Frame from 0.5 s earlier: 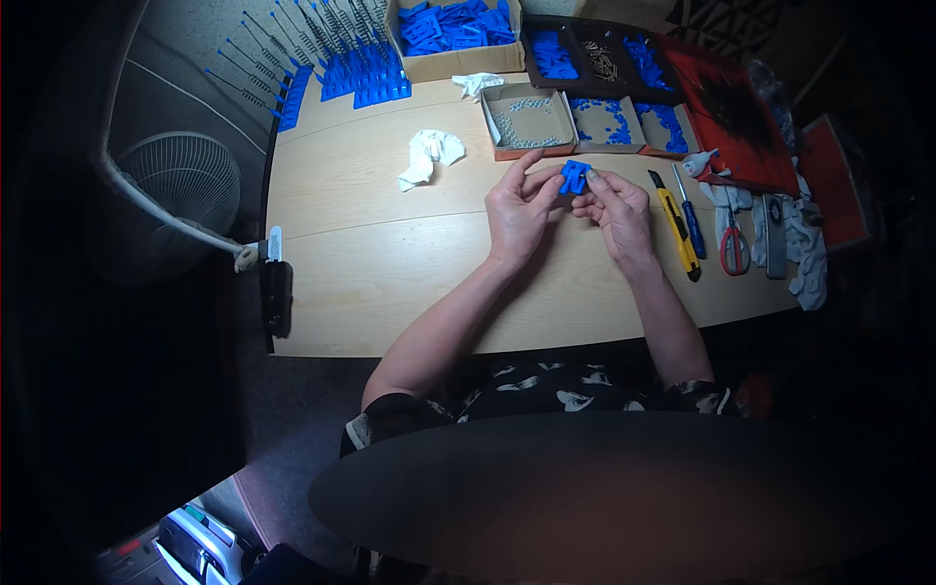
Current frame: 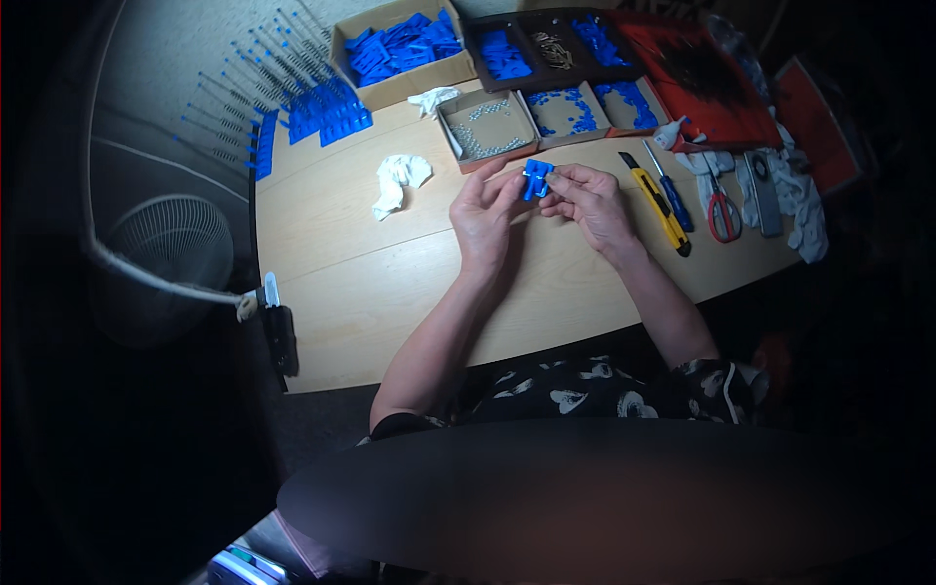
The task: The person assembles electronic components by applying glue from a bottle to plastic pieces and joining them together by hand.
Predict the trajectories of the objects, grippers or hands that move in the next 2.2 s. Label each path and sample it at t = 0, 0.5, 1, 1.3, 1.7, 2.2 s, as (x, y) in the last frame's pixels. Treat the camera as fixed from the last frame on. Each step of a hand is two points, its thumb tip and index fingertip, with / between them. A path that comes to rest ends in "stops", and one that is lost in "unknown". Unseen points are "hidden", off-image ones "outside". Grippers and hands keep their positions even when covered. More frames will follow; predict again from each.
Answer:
small blue plastic clip assembly: (537, 180) (551, 170) (549, 170) (546, 172) (546, 172) (570, 166)
left hand: (520, 181)/(506, 161) (538, 176)/(522, 147) (532, 179)/(519, 146) (536, 180)/(526, 153) (535, 182)/(531, 164) (558, 165)/(557, 156)
right hand: (557, 173)/(546, 173) (574, 167)/(561, 167) (571, 168)/(556, 165) (569, 169)/(555, 168) (567, 167)/(554, 166) (588, 159)/(576, 162)

